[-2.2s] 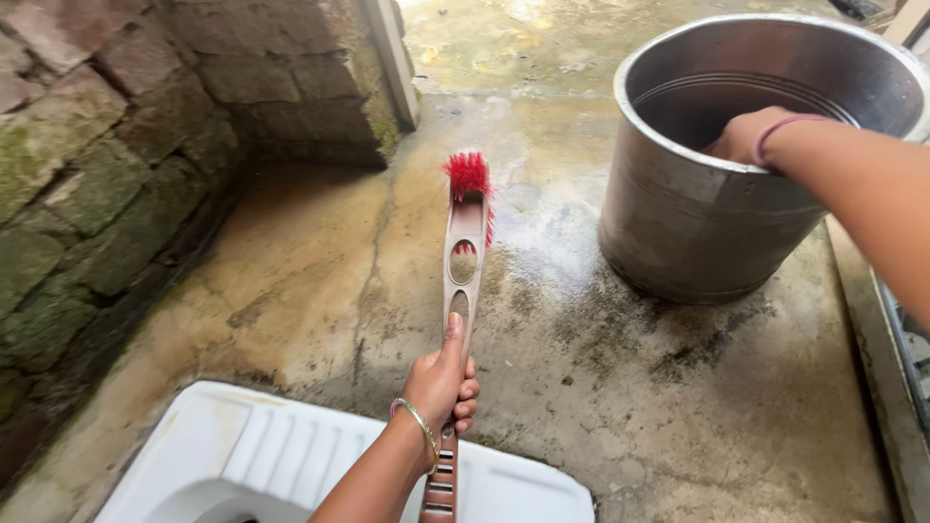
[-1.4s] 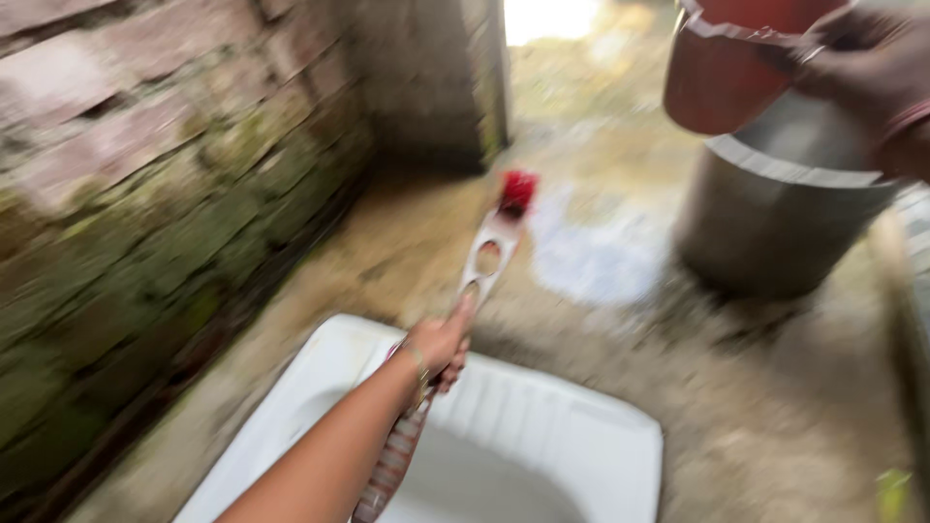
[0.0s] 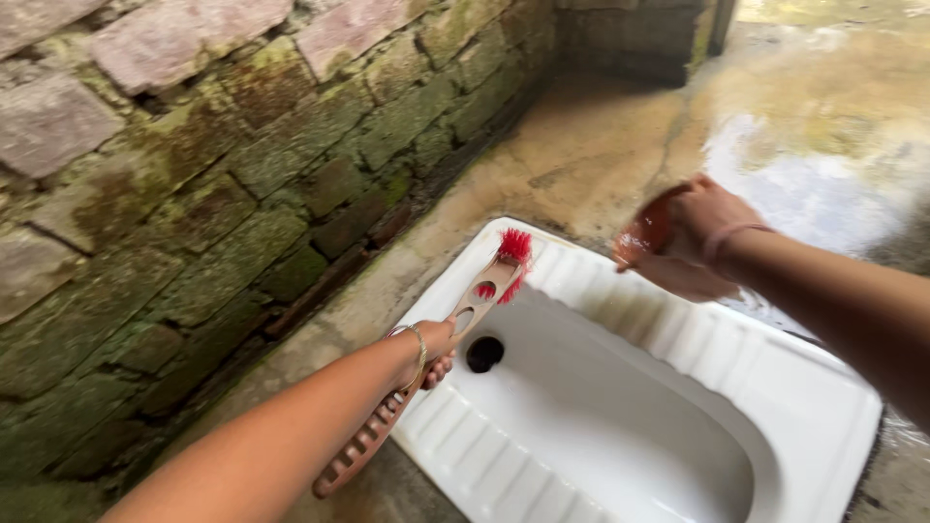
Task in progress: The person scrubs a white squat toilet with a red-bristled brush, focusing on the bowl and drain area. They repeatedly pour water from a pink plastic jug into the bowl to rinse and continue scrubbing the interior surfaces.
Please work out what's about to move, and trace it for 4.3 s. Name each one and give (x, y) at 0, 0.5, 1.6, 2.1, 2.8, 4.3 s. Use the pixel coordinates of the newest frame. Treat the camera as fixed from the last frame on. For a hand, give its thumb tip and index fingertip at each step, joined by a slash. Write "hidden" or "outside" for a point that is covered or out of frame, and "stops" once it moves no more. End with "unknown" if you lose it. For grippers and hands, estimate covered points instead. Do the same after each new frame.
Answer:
red-bristled toilet brush: (443, 341) (324, 371) (254, 450) (330, 444) (383, 347) (480, 334)
pink plastic jug: (671, 244) (474, 285) (452, 324) (523, 281) (620, 238) (664, 228)
left hand: (452, 316)/(446, 352) (349, 351)/(328, 385) (280, 423)/(266, 480) (342, 403)/(333, 455) (390, 325)/(385, 367) (479, 300)/(470, 338)
right hand: (666, 248)/(672, 227) (478, 308)/(482, 285) (453, 335)/(455, 314) (524, 287)/(534, 272) (627, 252)/(632, 236) (660, 263)/(658, 237)

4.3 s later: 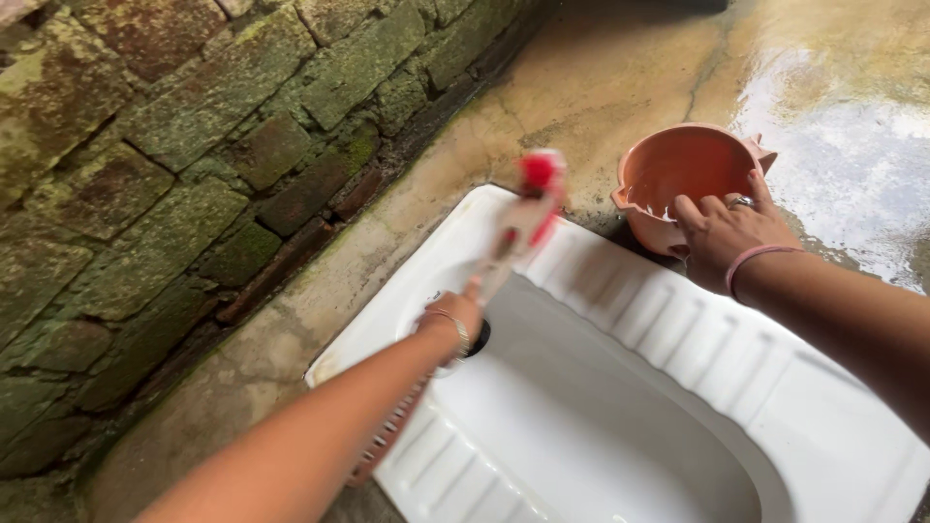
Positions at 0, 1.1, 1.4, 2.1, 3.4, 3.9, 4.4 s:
red-bristled toilet brush: (465, 312) (476, 337) (466, 313) (553, 297) (574, 278) (494, 336) (493, 366)
left hand: (464, 275)/(455, 315) (485, 298)/(485, 347) (472, 290)/(475, 294) (342, 357)/(336, 317) (294, 343)/(260, 317) (305, 336)/(271, 311) (317, 336)/(286, 307)
right hand: (682, 244)/(683, 210) (678, 269)/(674, 191) (553, 274)/(578, 247) (536, 304)/(534, 278) (563, 298)/(553, 260) (503, 363)/(470, 313) (505, 390)/(487, 334)

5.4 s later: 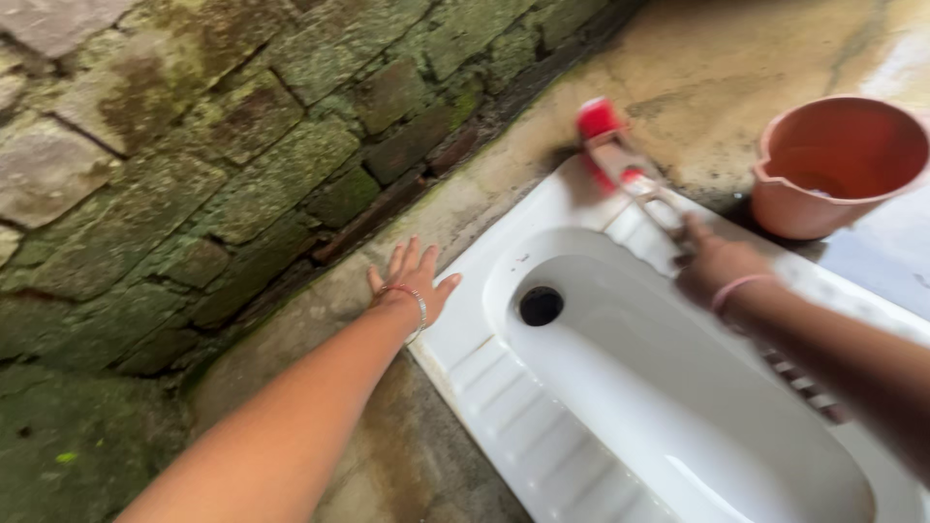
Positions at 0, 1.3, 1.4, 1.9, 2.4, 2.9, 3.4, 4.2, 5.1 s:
red-bristled toilet brush: (695, 250) (461, 274) (501, 293) (470, 282) (512, 296) (507, 278) (526, 285) (588, 316) (656, 296)
pink plastic jug: (837, 167) (837, 167) (837, 167) (837, 167) (837, 167) (847, 171) outside outside outside
left hand: (453, 277)/(429, 243) (486, 256)/(458, 265) (526, 274)/(491, 275) (502, 264)/(471, 278) (539, 278)/(503, 296) (538, 266)/(500, 277) (561, 267)/(522, 283) (601, 318)/(604, 306) (684, 295)/(641, 301)
right hand: (681, 273)/(679, 207) (750, 317)/(757, 290) (827, 305)/(837, 287) (881, 287)/(885, 220) (816, 225)/(807, 168) (847, 221)/(866, 238) outside outside outside

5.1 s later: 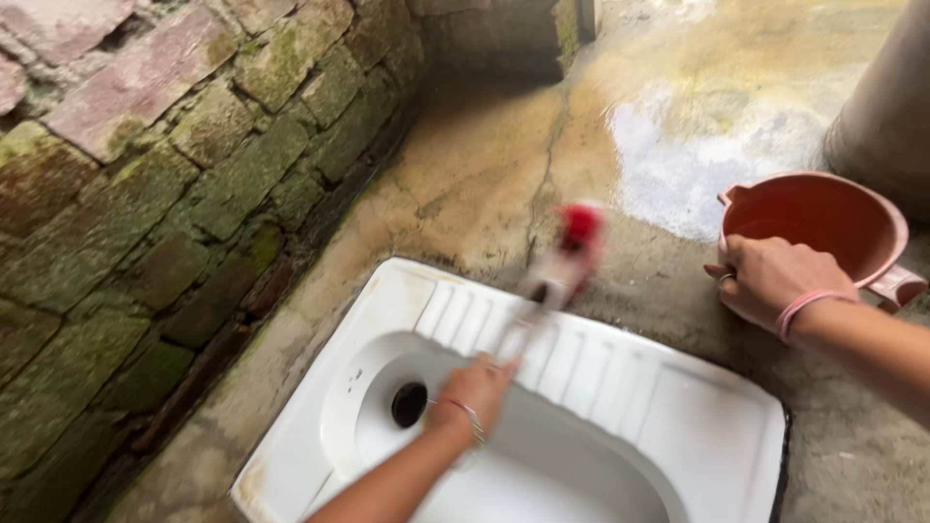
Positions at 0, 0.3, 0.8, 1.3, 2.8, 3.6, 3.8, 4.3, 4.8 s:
red-bristled toilet brush: (494, 370) (395, 301) (497, 226) (550, 209) (443, 208) (365, 271) (368, 286) (369, 281) (357, 254)
pink plastic jug: (811, 244) (764, 185) (733, 117) (728, 96) (710, 100) (715, 138) (626, 168) (543, 187) (540, 189)
left hand: (511, 365)/(488, 378) (409, 271)/(397, 303) (517, 206)/(504, 228) (570, 185)/(553, 209) (463, 178)/(452, 212) (384, 244)/(370, 274) (387, 260)/(370, 289) (388, 256)/(371, 277) (376, 236)/(367, 260)
right hand: (730, 278)/(734, 270) (707, 236)/(706, 229) (693, 171)/(702, 170) (687, 152)/(703, 154) (645, 161)/(679, 167) (689, 194)/(701, 194) (601, 216)/(625, 220) (536, 233)/(545, 228) (531, 235)/(548, 233)

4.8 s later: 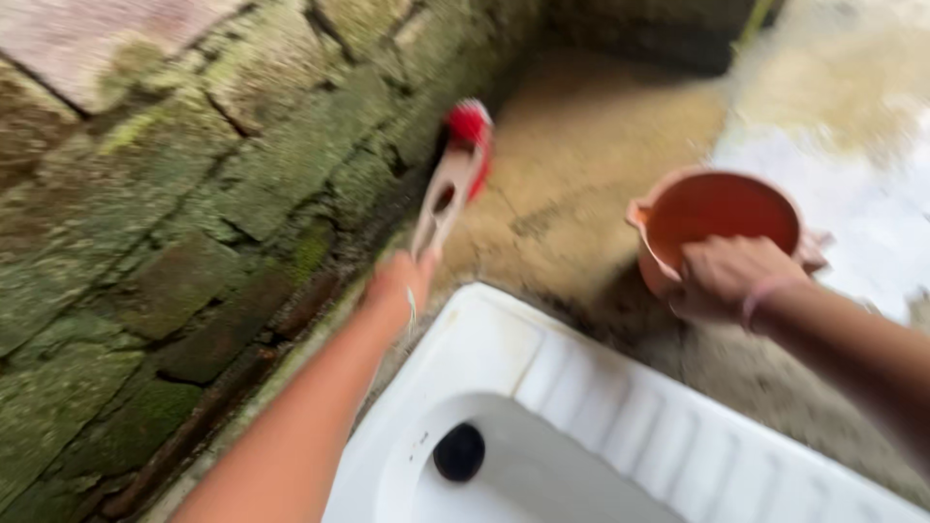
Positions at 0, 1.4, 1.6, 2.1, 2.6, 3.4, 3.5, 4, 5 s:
red-bristled toilet brush: (414, 269) (406, 273) (350, 324) (378, 311) (450, 302) (486, 337) (490, 347) (551, 316) (610, 310)
pink plastic jug: (719, 237) (725, 245) (725, 251) (723, 242) (729, 243) (759, 249) stops
left hand: (445, 251)/(425, 276) (427, 265)/(398, 275) (379, 305)/(347, 314) (403, 298)/(379, 316) (473, 281)/(445, 296) (500, 313)/(500, 339) (505, 324)/(511, 345) (512, 292)/(504, 278) (356, 399)/(320, 321)
right hand: (684, 299)/(706, 296) (685, 297)/(703, 293) (687, 305)/(700, 289) (679, 300)/(691, 287) (690, 297)/(708, 290) (645, 225)/(678, 210) (653, 211)/(692, 169) (572, 364)/(567, 331) (651, 353)/(596, 290)

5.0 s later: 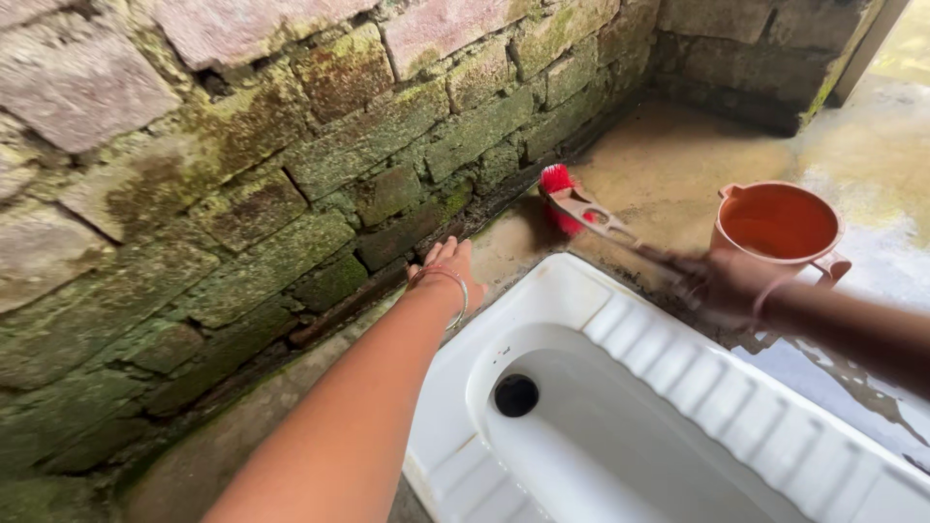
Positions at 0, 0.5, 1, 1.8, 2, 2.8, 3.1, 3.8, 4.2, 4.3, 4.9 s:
red-bristled toilet brush: (661, 259) (619, 312) (641, 305) (682, 293) (670, 301) (666, 236) (683, 212) (623, 234) (647, 236) (663, 223) (577, 282)
left hand: (481, 291)/(463, 242) (484, 300)/(469, 249) (480, 307)/(465, 256) (490, 319)/(473, 266) (493, 322)/(474, 270) (519, 320)/(502, 269) (517, 321)/(496, 273) (516, 312)/(496, 267) (513, 312)/(493, 266) (514, 310)/(493, 265) (499, 310)/(475, 260)
right hand: (684, 286)/(653, 247) (636, 329)/(619, 297) (661, 333)/(641, 300) (694, 331)/(685, 301) (690, 339)/(674, 304) (673, 244)/(670, 263) (693, 252)/(706, 240) (652, 281)/(650, 243) (681, 291)/(685, 267) (687, 271)/(691, 249) (634, 337)/(623, 304)

